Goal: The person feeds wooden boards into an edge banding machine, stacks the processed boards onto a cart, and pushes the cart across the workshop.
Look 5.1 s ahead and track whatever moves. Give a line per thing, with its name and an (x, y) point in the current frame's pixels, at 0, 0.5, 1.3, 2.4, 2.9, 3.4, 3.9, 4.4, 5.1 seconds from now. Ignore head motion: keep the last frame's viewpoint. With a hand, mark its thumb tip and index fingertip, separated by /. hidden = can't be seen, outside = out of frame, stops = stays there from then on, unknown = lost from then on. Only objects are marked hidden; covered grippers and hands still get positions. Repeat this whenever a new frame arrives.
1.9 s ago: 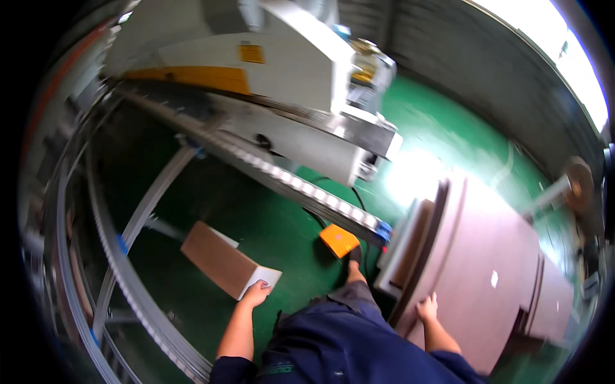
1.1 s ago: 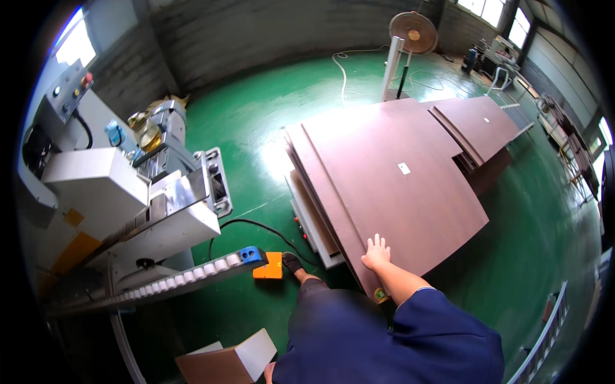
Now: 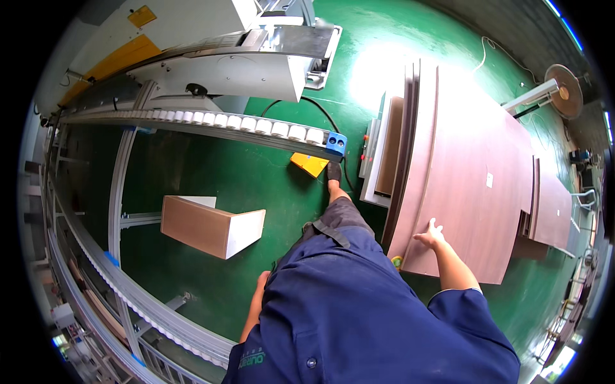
stack of brown wooden boards: (480, 182) (480, 182) (480, 182) (483, 181) (486, 182) (487, 188) (488, 188) (498, 190) (502, 196)
left hand: (273, 271)/(274, 271) (275, 248)/(276, 249) (278, 263)/(279, 264) (303, 253)/(302, 255) (306, 252)/(308, 254) (304, 232)/(304, 234) (320, 218)/(319, 220) (319, 203)/(317, 204) (386, 190)/(380, 185)

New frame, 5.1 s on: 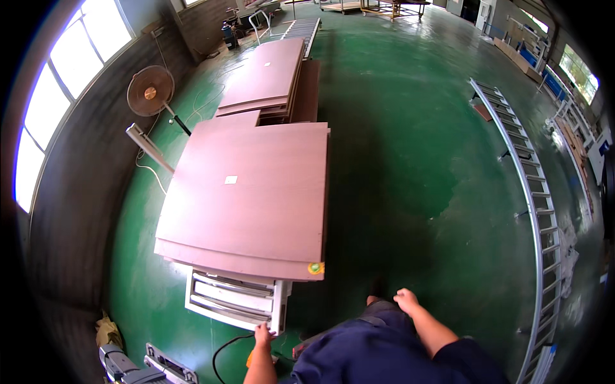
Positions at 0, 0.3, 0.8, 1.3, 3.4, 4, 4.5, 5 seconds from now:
stack of brown wooden boards: (252, 163) (252, 163) (257, 154) (257, 147) (265, 117) (268, 109) (271, 107) (274, 96)
left hand: (266, 321)/(264, 323) (274, 279)/(273, 288) (294, 264)/(280, 275) (300, 258)/(284, 269) (284, 209)/(288, 230) (277, 196)/(285, 213) (279, 189)/(283, 207) (287, 160)/(278, 172)
right hand: (396, 298)/(399, 294) (444, 302)/(445, 302) (436, 277)/(436, 276) (428, 235)/(426, 235) (412, 154)/(414, 156) (417, 143)/(417, 144) (418, 127)/(419, 129) (406, 99)/(405, 101)

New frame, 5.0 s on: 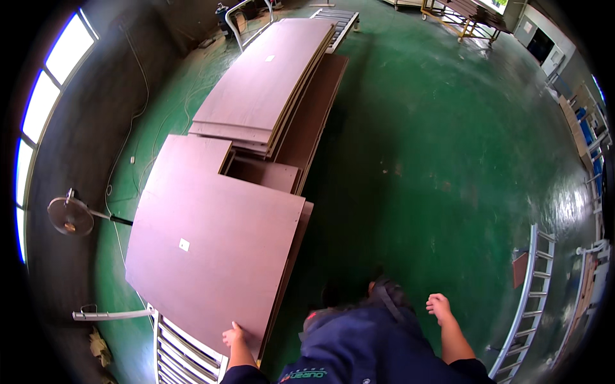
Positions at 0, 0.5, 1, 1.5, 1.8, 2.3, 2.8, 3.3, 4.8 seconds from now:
stack of brown wooden boards: (235, 187) (233, 162) stops
left hand: (235, 324)/(224, 337) (374, 210)/(367, 212) (362, 189)/(357, 197) (410, 70)/(407, 74) (381, 90)/(377, 96) (387, 41)/(383, 44) (382, 28)/(379, 31) (373, 23)/(374, 26) outside
right hand: (431, 299)/(429, 298) (454, 259)/(452, 260) (463, 195)/(462, 196) (459, 152)/(459, 153) (460, 88)/(459, 89) (448, 68)/(447, 69) (434, 35)/(433, 36) (404, 8)/(403, 9) outside

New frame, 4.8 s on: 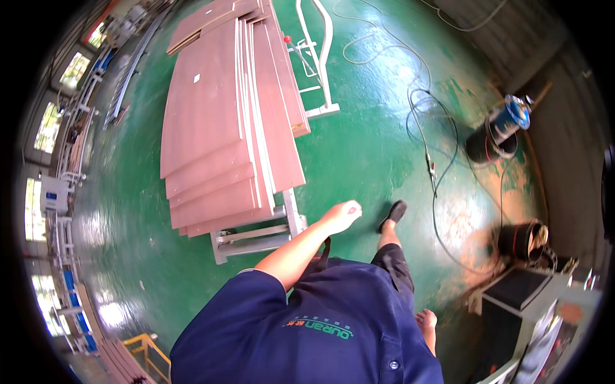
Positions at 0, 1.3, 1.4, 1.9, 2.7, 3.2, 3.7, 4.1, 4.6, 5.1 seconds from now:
left hand: (360, 213)/(358, 210) (311, 74)/(310, 84) (320, 93)/(321, 105) (277, 141)/(270, 166) (300, 164)/(299, 189) stops
right hand: (425, 309)/(423, 309) (404, 37)/(401, 40) (381, 21)/(378, 24) (268, 24)/(259, 23) (244, 113)/(222, 124) (246, 115)/(222, 125) (247, 116)/(224, 126) (251, 118)/(228, 127) (255, 121)/(232, 129) (303, 56)/(299, 61)

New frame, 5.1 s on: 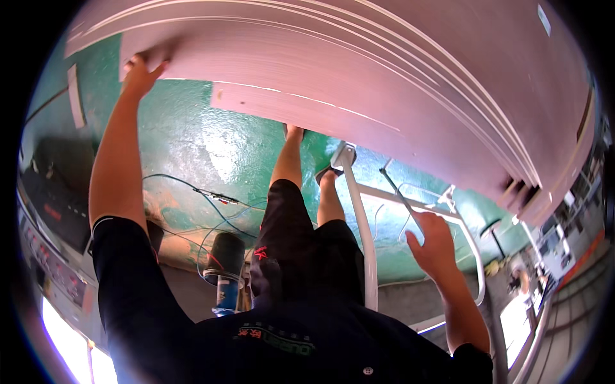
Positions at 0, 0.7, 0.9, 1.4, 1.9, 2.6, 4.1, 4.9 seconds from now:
stack of brown wooden boards: (413, 77) (413, 77) (413, 77) (413, 77) (413, 77) (529, 267) (549, 232) (527, 266)
white roller cart with handle: (404, 192) (404, 192) (404, 192) (404, 192) (430, 213) (440, 203) stops
left hand: (164, 63)/(136, 57) (330, 167)/(325, 151) (394, 254)/(392, 239) (394, 326)/(404, 307) (403, 319)/(418, 303) (406, 304)/(416, 300) (383, 285)/(386, 289) (405, 303)/(396, 293)
right hand: (411, 235)/(417, 215) (464, 247)/(465, 246) (473, 232)/(474, 233) (468, 206)/(467, 205) (462, 213)/(462, 213) (475, 291)/(476, 287) (480, 279)/(483, 275) (481, 279)/(484, 276)

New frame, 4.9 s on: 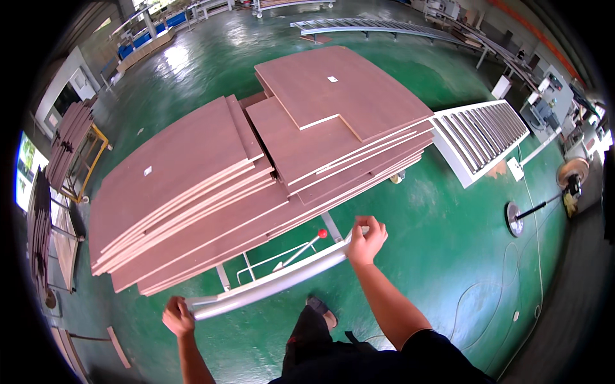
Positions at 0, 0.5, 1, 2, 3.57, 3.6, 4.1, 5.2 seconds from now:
stack of brown wooden boards: (269, 158) (268, 162) (269, 162) (265, 158) (264, 161) (264, 159) (265, 157) (269, 145)
white roller cart with handle: (281, 254) (280, 250) (282, 251) (279, 247) (272, 248) (271, 247) (263, 252) (270, 235)
left hand: (180, 300)/(182, 301) (176, 293)/(178, 296) (185, 293)/(185, 294) (198, 304)/(197, 303) (215, 293)/(212, 298) (216, 292)/(213, 297) (203, 287)/(199, 294) (199, 266)/(191, 271)
right hand: (358, 228)/(358, 222) (354, 221)/(354, 215) (354, 227)/(355, 223) (354, 242)/(355, 243) (349, 241)/(350, 241) (349, 240)/(350, 241) (347, 238)/(349, 242) (355, 211)/(359, 217)

